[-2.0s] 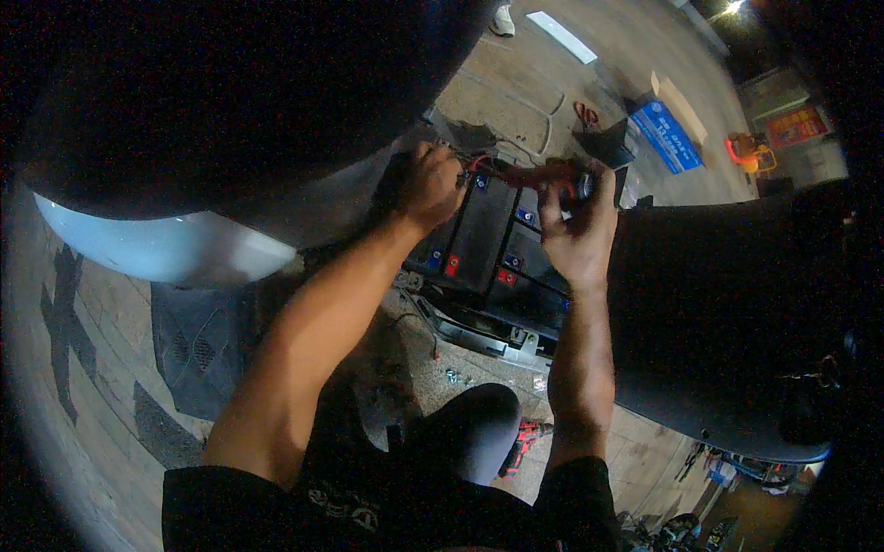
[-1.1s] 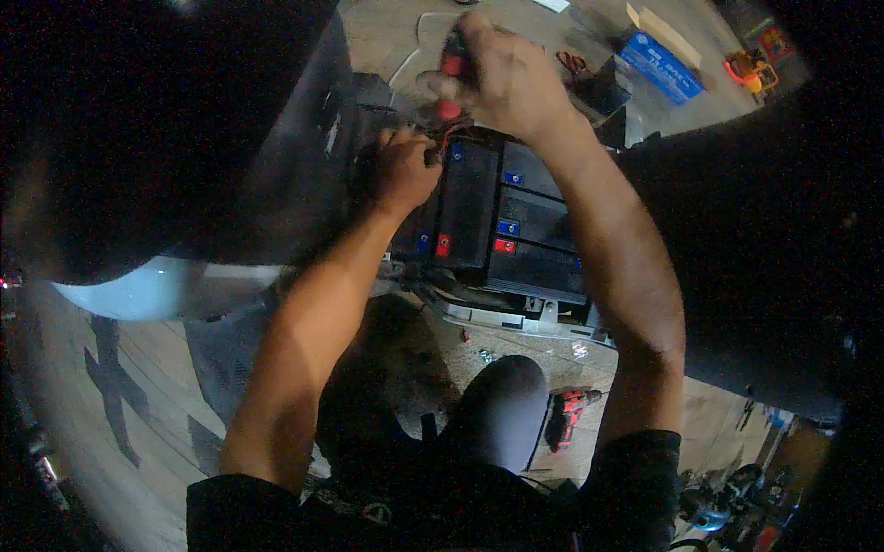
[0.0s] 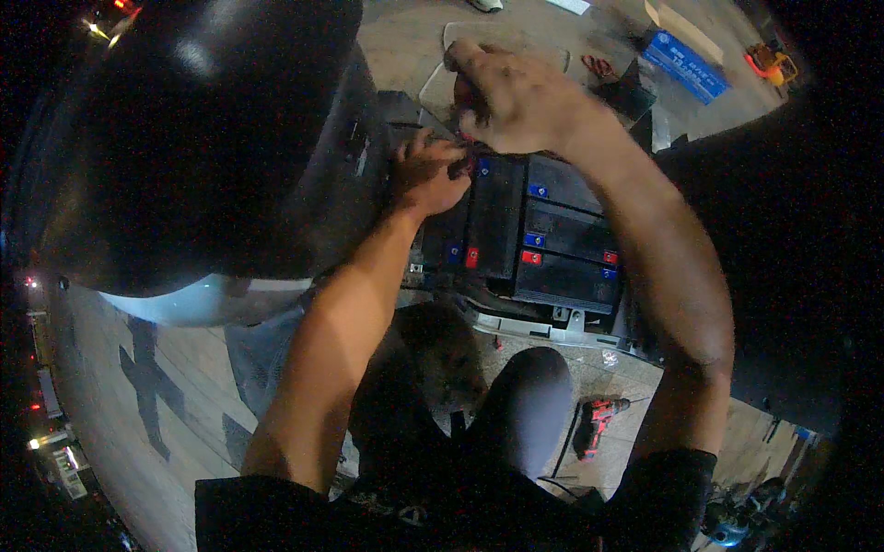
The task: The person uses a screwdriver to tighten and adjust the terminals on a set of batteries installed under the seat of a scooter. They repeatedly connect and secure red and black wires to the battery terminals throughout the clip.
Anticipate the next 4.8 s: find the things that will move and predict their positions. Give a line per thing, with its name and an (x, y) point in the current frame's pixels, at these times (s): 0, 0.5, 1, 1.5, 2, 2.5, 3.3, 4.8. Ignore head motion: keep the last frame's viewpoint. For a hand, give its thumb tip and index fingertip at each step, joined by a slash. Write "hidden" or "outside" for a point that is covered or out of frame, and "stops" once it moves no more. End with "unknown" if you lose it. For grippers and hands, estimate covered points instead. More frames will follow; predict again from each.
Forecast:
red-handled screwdriver: (468, 113) (488, 105) (507, 98) (518, 104) (515, 106) (521, 99) (510, 102) (510, 121)
red battery lead wire: (468, 155) (484, 139) (495, 136) (497, 142) (498, 142) (503, 141) (504, 139) hidden
left hand: (465, 168)/(464, 151) (480, 157)/(479, 138) (490, 161)/(494, 131) (493, 168)/(494, 134) (498, 162)/(498, 135) (503, 159)/(501, 129) (503, 159)/(501, 130) (501, 180)/(497, 154)
right hand: (465, 101)/(457, 58) (498, 88)/(494, 47) (526, 80)/(508, 40) (544, 95)/(519, 50) (532, 98)/(521, 56) (538, 83)/(522, 43) (515, 74)/(513, 52) (522, 97)/(511, 67)

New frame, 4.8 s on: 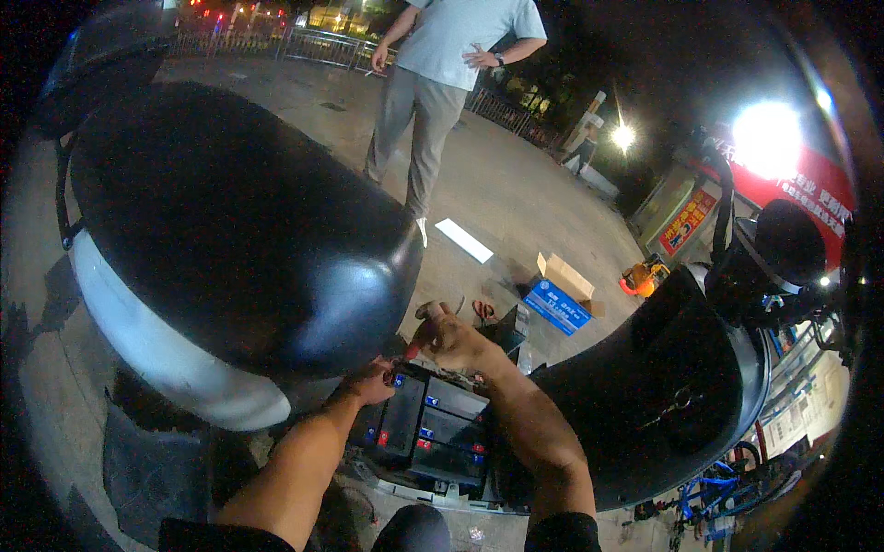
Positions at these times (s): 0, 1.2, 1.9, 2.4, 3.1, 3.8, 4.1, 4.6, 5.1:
red-handled screwdriver: (414, 349) (412, 353) (418, 347) (418, 335) (415, 340) (415, 330) (408, 335) (422, 331) (416, 337)
right hand: (426, 336)/(422, 314) (418, 345)/(422, 329) (425, 347)/(421, 315) (419, 312)/(407, 304) (431, 292)/(417, 305) (427, 282)/(412, 296) (426, 291)/(410, 292) (433, 292)/(420, 309) (432, 291)/(425, 305)

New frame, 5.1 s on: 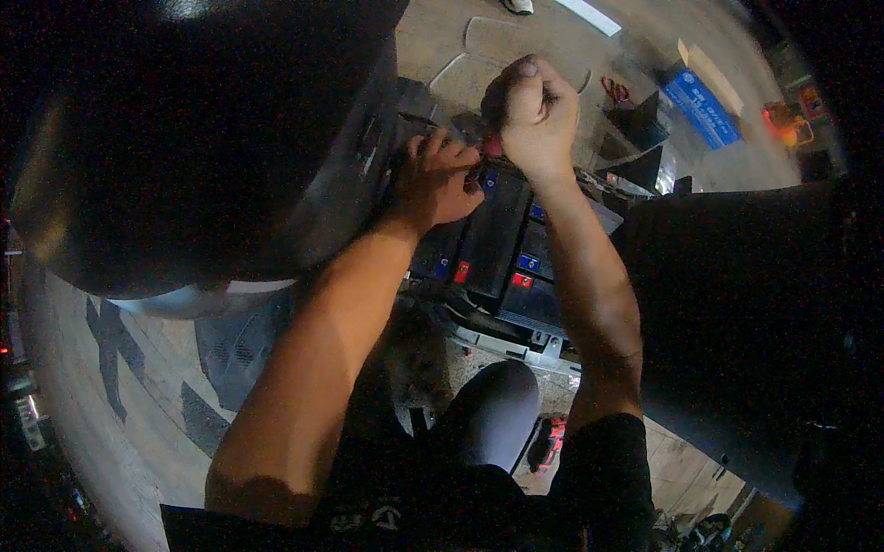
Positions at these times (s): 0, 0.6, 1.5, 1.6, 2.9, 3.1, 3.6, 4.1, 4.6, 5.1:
red-handled screwdriver: (495, 142) (497, 137) (501, 143) (499, 141) (487, 106) (485, 101) (508, 144) (523, 175) (533, 197) (533, 202)
right hand: (515, 69)/(505, 91) (521, 57)/(497, 93) (538, 69)/(528, 95) (532, 68)/(523, 95) (489, 60)/(486, 88) (481, 40)/(476, 57) (478, 177)/(479, 165) (489, 184)/(488, 168) (488, 179)/(488, 173) (481, 181)/(485, 171)

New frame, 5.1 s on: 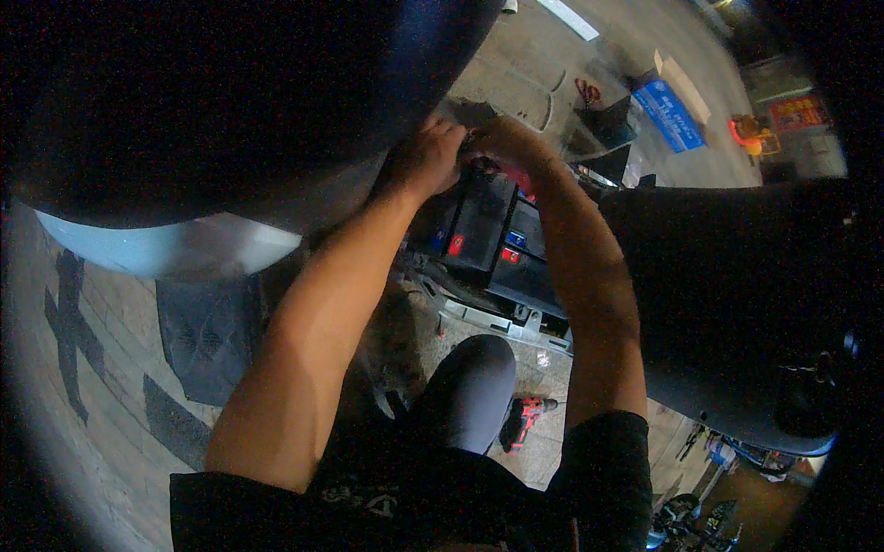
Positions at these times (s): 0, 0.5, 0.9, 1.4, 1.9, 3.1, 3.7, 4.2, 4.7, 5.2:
red-handled screwdriver: (519, 177) (509, 162) (518, 164) (516, 174) (547, 185) hidden hidden hidden (489, 359) (466, 362)
short jumper cable with red and black ends: hidden hidden hidden hidden hidden hidden hidden hidden (451, 344) (422, 348)
left hand: (454, 159)/(463, 135) (460, 150)/(467, 132) (461, 139)/(465, 122) (460, 148)/(470, 118) (471, 146)/(481, 127) (346, 334)/(341, 321) (379, 319)/(376, 306) (386, 304)/(388, 292) (396, 308)/(398, 305) (403, 287)/(398, 279)
right hand: (468, 155)/(471, 146) (469, 153)/(473, 153) (467, 146)/(468, 144) (467, 153)/(471, 153) (490, 146)/(500, 132) (474, 375)/(476, 365) (467, 365)/(469, 356) (454, 346)/(463, 329) (466, 334)/(463, 329) (457, 347)/(449, 338)

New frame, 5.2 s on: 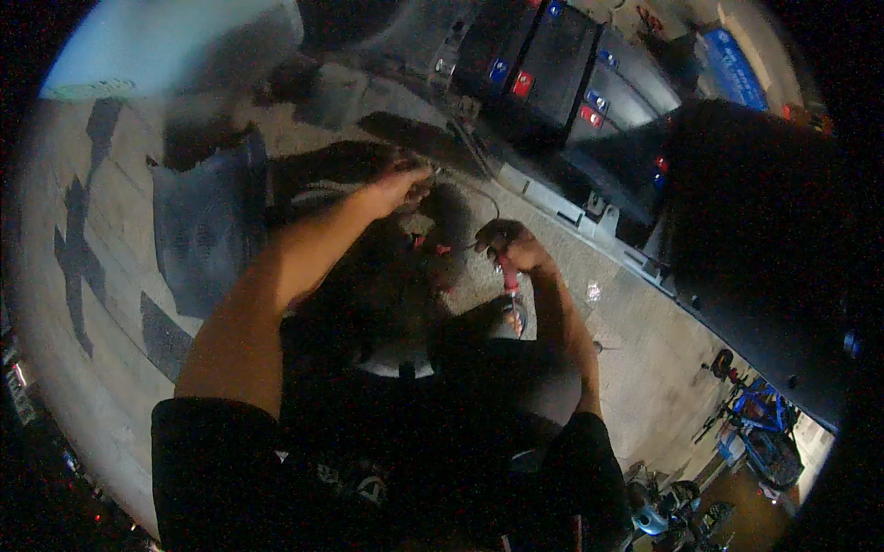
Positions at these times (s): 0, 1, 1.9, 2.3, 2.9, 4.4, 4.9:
red-handled screwdriver: (510, 273) hidden hidden hidden (618, 213) hidden hidden
short jumper cable with red and black ends: (459, 248) hidden (472, 252) (479, 262) (539, 123) (492, 137) (488, 158)
left hand: (444, 174)/(439, 167) (431, 232)/(432, 229) (468, 255)/(461, 246) (482, 265)/(460, 250) (528, 84)/(529, 108) (481, 105)/(493, 116) (479, 140)/(492, 141)
right hand: (502, 252)/(493, 242) (472, 282)/(473, 268) (475, 273)/(474, 259) (491, 291)/(482, 276) (582, 132)/(582, 117) (504, 272)/(509, 267) (490, 272)/(494, 270)

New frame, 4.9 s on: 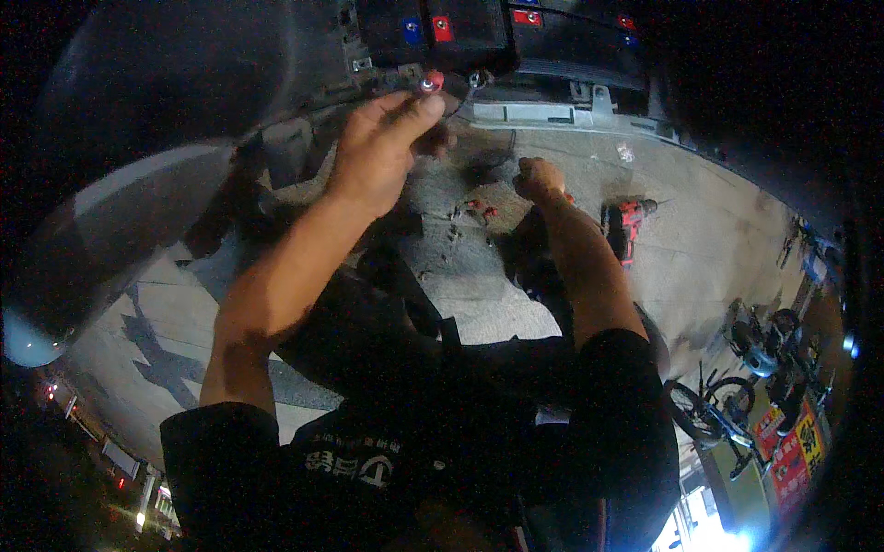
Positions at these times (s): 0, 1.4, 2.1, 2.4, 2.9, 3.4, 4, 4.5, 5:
red-handled screwdriver: hidden (551, 187) (561, 131) (558, 116) (552, 193) (548, 223) (537, 229) (568, 252) (566, 167)
short jumper cable with red and black ends: (450, 110) (458, 86) (470, 87) (467, 89) (489, 155) (441, 174) (438, 162) (440, 163) hidden
short jumper cable with red and black ends: (485, 214) (485, 214) (485, 214) (485, 214) (485, 214) (485, 214) (478, 210) (490, 207) (504, 174)
left hand: (432, 101)/(444, 91) (447, 85)/(454, 77) (470, 94)/(479, 90) (472, 104)/(477, 101) (483, 162)/(478, 159) (439, 185)/(438, 158) (439, 173)/(437, 151) (471, 222)/(481, 190) (484, 184)/(486, 173)
right hand: (519, 177)/(522, 171) (518, 121)/(514, 118) (517, 129)/(521, 114) (521, 110)/(524, 92) (548, 187)/(535, 181) (498, 207)/(499, 202) (490, 218)/(484, 201) (501, 233)/(495, 222) (540, 168)/(539, 152)

